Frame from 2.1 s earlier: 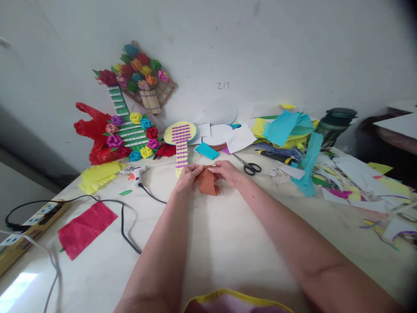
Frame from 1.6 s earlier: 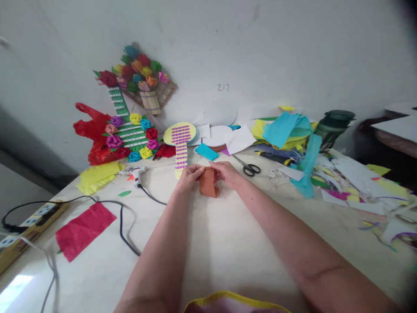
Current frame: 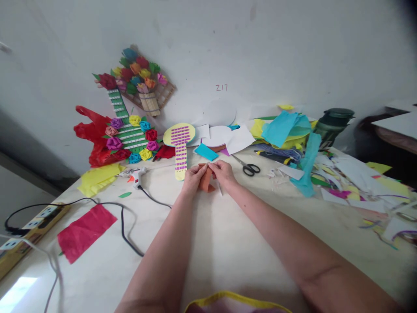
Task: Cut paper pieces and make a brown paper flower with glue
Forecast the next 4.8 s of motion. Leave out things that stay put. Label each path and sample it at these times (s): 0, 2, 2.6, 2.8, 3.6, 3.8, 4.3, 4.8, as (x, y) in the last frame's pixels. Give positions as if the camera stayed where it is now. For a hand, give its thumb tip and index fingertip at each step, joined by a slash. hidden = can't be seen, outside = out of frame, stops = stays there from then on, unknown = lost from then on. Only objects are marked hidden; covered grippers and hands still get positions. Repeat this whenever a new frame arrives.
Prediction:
brown paper strip: (206, 179) (207, 180) (208, 185) (208, 184) (210, 184) (210, 183) (209, 191) (193, 198)
left hand: (207, 167)/(208, 171) (202, 166)/(206, 168) (206, 168)/(204, 175) (204, 166)/(202, 174) (206, 168)/(202, 176) (204, 166)/(202, 174) (204, 168)/(203, 176) (197, 178)/(193, 182)
right hand: (209, 163)/(213, 169) (210, 167)/(211, 168) (209, 170)/(208, 168) (205, 171)/(209, 173) (205, 172)/(210, 174) (203, 172)/(208, 174) (204, 166)/(210, 172) (198, 177)/(202, 179)

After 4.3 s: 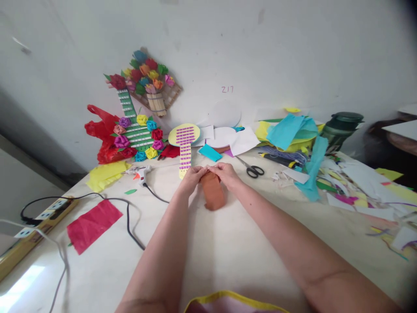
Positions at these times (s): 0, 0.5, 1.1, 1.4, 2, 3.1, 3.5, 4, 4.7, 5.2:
brown paper strip: (213, 190) (196, 197) (185, 196) (184, 194) (181, 192) (176, 187) (175, 187) (175, 188) (173, 189) (172, 191)
left hand: (209, 168)/(207, 176) (201, 178)/(197, 182) (184, 178)/(183, 179) (178, 177)/(181, 176) (180, 174)/(180, 176) unknown
right hand: (208, 166)/(214, 172) (202, 176)/(206, 179) (188, 178)/(188, 180) (186, 177)/(182, 179) (186, 176)/(183, 176) (184, 177)/(183, 176) (185, 176)/(184, 176) (184, 177)/(182, 177) stops

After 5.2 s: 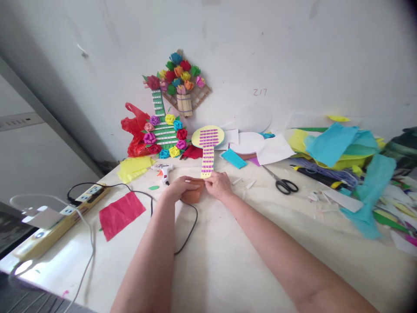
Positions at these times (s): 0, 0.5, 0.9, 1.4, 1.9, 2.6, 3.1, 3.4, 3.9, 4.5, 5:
brown paper strip: (193, 193) (194, 194) (195, 193) (241, 196) (261, 188) (261, 186) (251, 177) (259, 180) (262, 180) (265, 191) (258, 195)
thin white stick: hidden hidden (204, 172) (237, 171) (251, 167) (236, 170) (222, 165) (226, 166) (229, 168) (238, 176) (242, 180)
right hand: (207, 182)/(203, 182) (205, 180)/(204, 182) (207, 175)/(208, 177) (241, 163)/(246, 175) (251, 169)/(248, 173) (252, 172)/(252, 177) (258, 182)/(258, 181) (266, 177)/(282, 180) (275, 167)/(284, 176) (257, 167)/(252, 166) (245, 179)/(243, 181)

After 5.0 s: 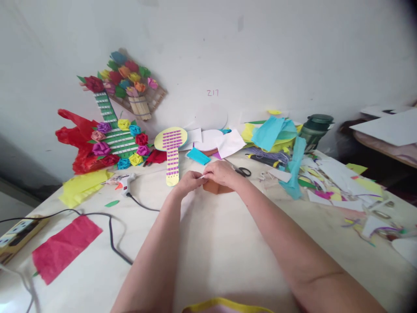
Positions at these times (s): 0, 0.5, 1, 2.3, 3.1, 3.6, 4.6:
left hand: (209, 181)/(201, 185) (205, 177)/(203, 181) (204, 177)/(203, 178) (201, 172)/(203, 175) (200, 173)/(202, 172) (202, 173)/(204, 175) (202, 176)/(202, 174)
right hand: (205, 175)/(204, 177) (211, 170)/(211, 173) (210, 174)/(212, 175) (211, 169)/(212, 170) (208, 171)/(209, 171) stops

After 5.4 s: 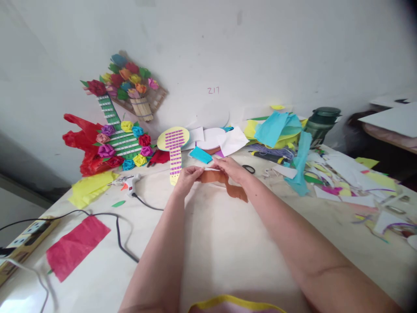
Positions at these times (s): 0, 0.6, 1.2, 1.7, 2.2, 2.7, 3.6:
right hand: (212, 161)/(210, 169) (210, 171)/(209, 169) stops

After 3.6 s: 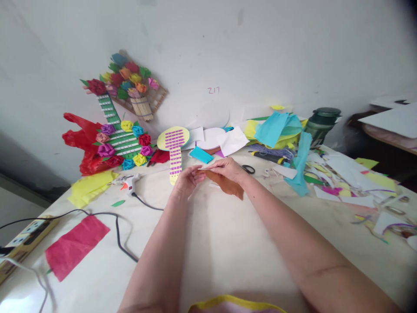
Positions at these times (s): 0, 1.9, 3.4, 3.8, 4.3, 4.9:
left hand: (196, 169)/(200, 167) (206, 172)/(205, 168) stops
right hand: (210, 170)/(206, 169) (211, 165)/(213, 171) (210, 170)/(216, 174) (210, 171)/(209, 170) (213, 173)/(214, 176) (211, 173)/(211, 175)

